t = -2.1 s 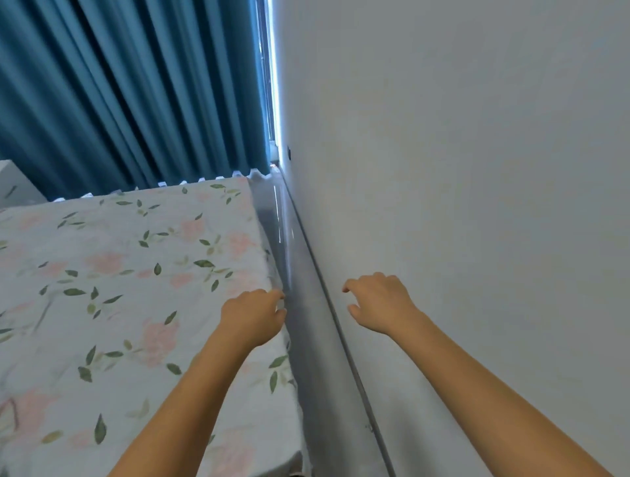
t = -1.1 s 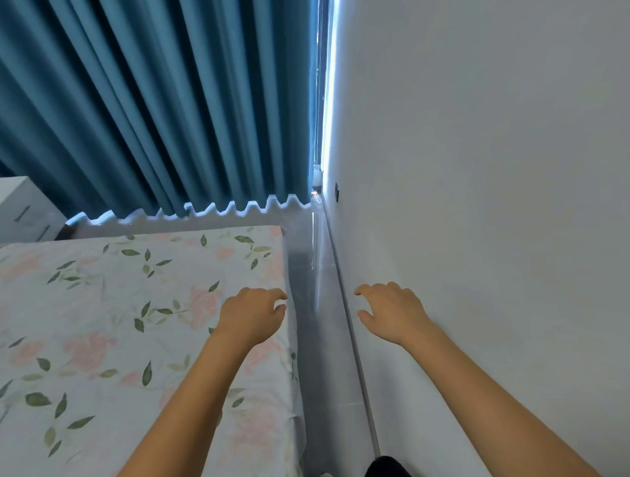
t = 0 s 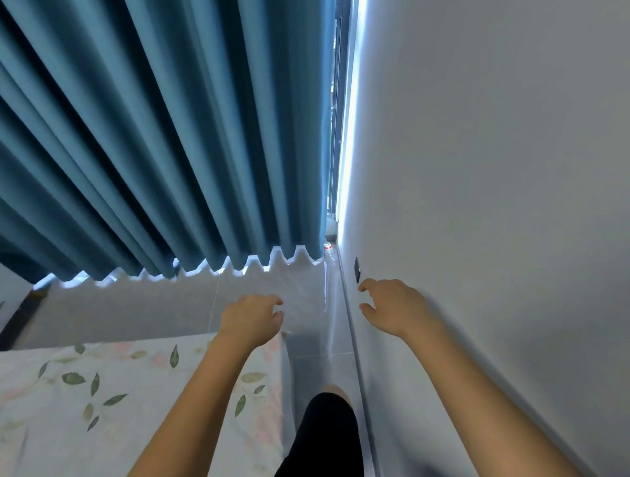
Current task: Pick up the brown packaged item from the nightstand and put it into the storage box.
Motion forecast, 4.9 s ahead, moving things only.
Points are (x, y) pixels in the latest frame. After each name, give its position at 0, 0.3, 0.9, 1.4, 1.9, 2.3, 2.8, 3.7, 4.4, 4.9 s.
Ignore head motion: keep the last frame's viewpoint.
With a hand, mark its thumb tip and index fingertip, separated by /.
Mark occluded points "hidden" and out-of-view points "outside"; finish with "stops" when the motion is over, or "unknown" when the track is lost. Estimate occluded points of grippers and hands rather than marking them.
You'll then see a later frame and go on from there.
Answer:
left hand: (280, 307)/(281, 297) (247, 243)/(249, 241) (195, 175)/(196, 178) (146, 166)/(144, 171) (58, 176)/(54, 183) outside outside outside outside outside
right hand: (364, 299)/(359, 282) (324, 237)/(322, 233) (245, 159)/(241, 159) (180, 137)/(177, 141) (91, 150)/(85, 157) outside outside outside outside outside

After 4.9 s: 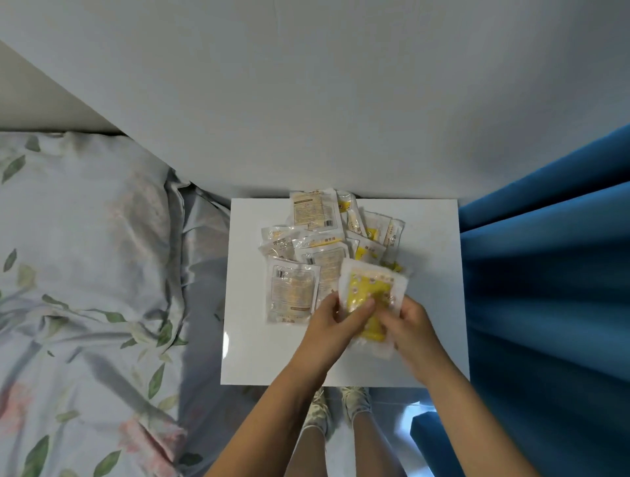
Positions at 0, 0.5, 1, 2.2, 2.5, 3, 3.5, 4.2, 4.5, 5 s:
stack of brown and yellow snack packets: (371, 299) (322, 337) (306, 329) (229, 341) (231, 341) (243, 342) (254, 364) hidden hidden hidden
stack of brown snack packets: (292, 290) (292, 290) (292, 290) (332, 297) (328, 293) (348, 286) (371, 322) hidden hidden hidden
left hand: (379, 299)/(367, 297) (315, 317)/(309, 293) (318, 321)/(327, 326) (234, 324)/(242, 327) (236, 322)/(246, 327) (247, 325)/(255, 327) (270, 371)/(270, 350) unknown
right hand: (368, 296)/(362, 290) (366, 306)/(384, 279) (322, 328)/(313, 320) (319, 304)/(345, 294) (317, 304)/(336, 295) (328, 298)/(350, 284) (357, 319)/(359, 296) unknown

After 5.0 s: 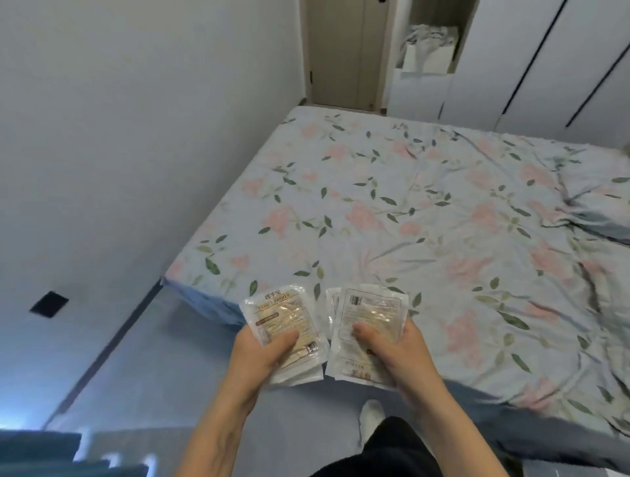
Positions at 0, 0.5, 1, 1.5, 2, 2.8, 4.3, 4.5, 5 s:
stack of brown and yellow snack packets: (285, 331) (156, 245) (64, 183) (5, 125) (53, 94) (176, 28) outside outside outside
stack of brown snack packets: (367, 334) (217, 221) (115, 155) (56, 114) (86, 88) (206, 29) outside outside outside
left hand: (301, 336)/(297, 318) (167, 247)/(165, 238) (77, 183)/(70, 176) (13, 128)/(9, 118) (58, 96)/(57, 89) (179, 30)/(178, 24) outside outside outside
right hand: (358, 327)/(363, 310) (214, 227)/(217, 218) (115, 161)/(120, 155) (54, 118)/(64, 115) (84, 88)/(94, 86) (202, 27)/(210, 26) outside outside outside

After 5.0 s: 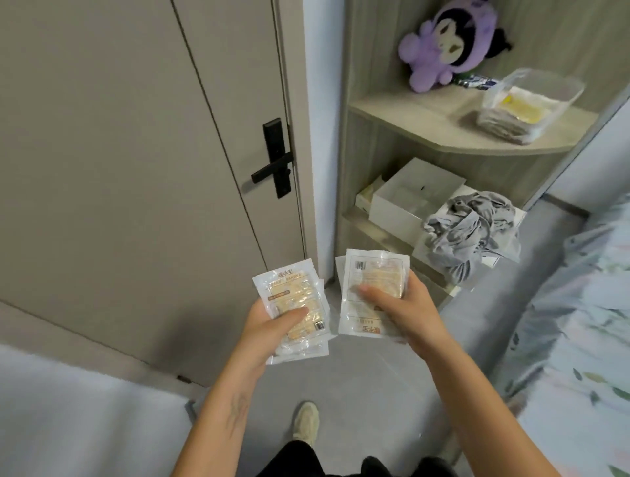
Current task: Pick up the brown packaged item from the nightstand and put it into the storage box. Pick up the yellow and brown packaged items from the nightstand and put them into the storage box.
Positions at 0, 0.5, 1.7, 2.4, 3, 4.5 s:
stack of brown and yellow snack packets: (293, 308) (393, 191) (540, 57) (533, 73) (550, 54) (530, 95)
stack of brown snack packets: (373, 293) (455, 197) (545, 57) (537, 72) (553, 53) (534, 95)
left hand: (304, 314)/(303, 296) (400, 198)/(403, 185) (539, 53)/(535, 56) (526, 67)/(535, 58) (534, 44)/(539, 37) (526, 77)/(533, 72)
right hand: (357, 292)/(368, 273) (441, 189)/(453, 183) (539, 50)/(571, 26) (527, 68)/(545, 69) (565, 52)/(558, 52) (551, 87)/(541, 85)

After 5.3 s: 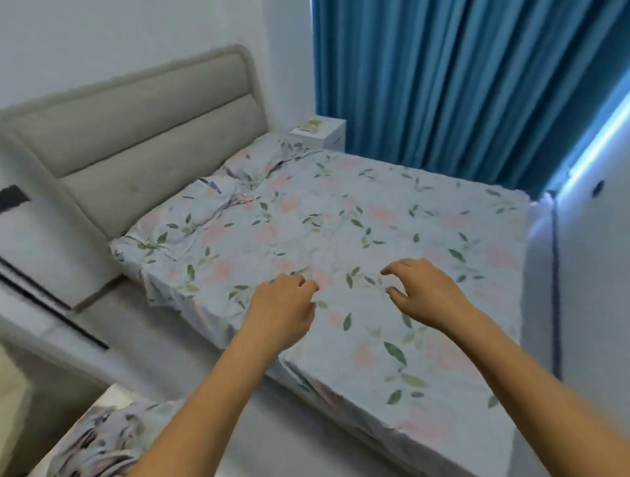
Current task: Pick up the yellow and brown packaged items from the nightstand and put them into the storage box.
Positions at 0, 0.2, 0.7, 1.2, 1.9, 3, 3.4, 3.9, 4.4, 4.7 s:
left hand: (314, 293)/(315, 276) (441, 304)/(439, 288) outside outside outside (626, 102)/(623, 102) (594, 81)/(592, 84) (538, 69)/(536, 72) (487, 63)/(482, 66) (465, 66)/(460, 68)
right hand: (382, 282)/(376, 265) (524, 309)/(515, 290) outside outside outside outside (628, 80)/(623, 80) (572, 60)/(566, 61) (504, 53)/(498, 53) (481, 53)/(475, 55)

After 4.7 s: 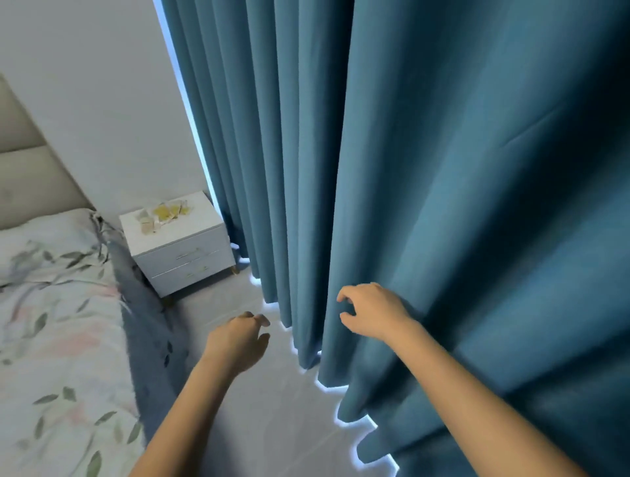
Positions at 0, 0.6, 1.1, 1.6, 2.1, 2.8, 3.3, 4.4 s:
brown snack packet: (147, 225) (147, 225) (147, 225) (147, 225) (147, 225) (147, 223) (145, 223) (161, 211)
yellow patterned snack packet: (162, 213) (162, 213) (162, 213) (162, 213) (162, 213) (162, 213) (164, 212) (183, 198)
left hand: (269, 330)/(271, 318) (167, 215)/(171, 213) (158, 173)/(160, 173) (128, 168)/(131, 170) (144, 200)/(146, 201) (154, 221)/(146, 225) (145, 219)/(141, 223) (166, 210)/(159, 213)
right hand: (345, 310)/(338, 296) (229, 196)/(226, 192) (202, 157)/(199, 157) (163, 152)/(162, 153) (169, 185)/(166, 185) (178, 212)/(175, 209) (159, 212)/(169, 207) (177, 199)/(179, 196)

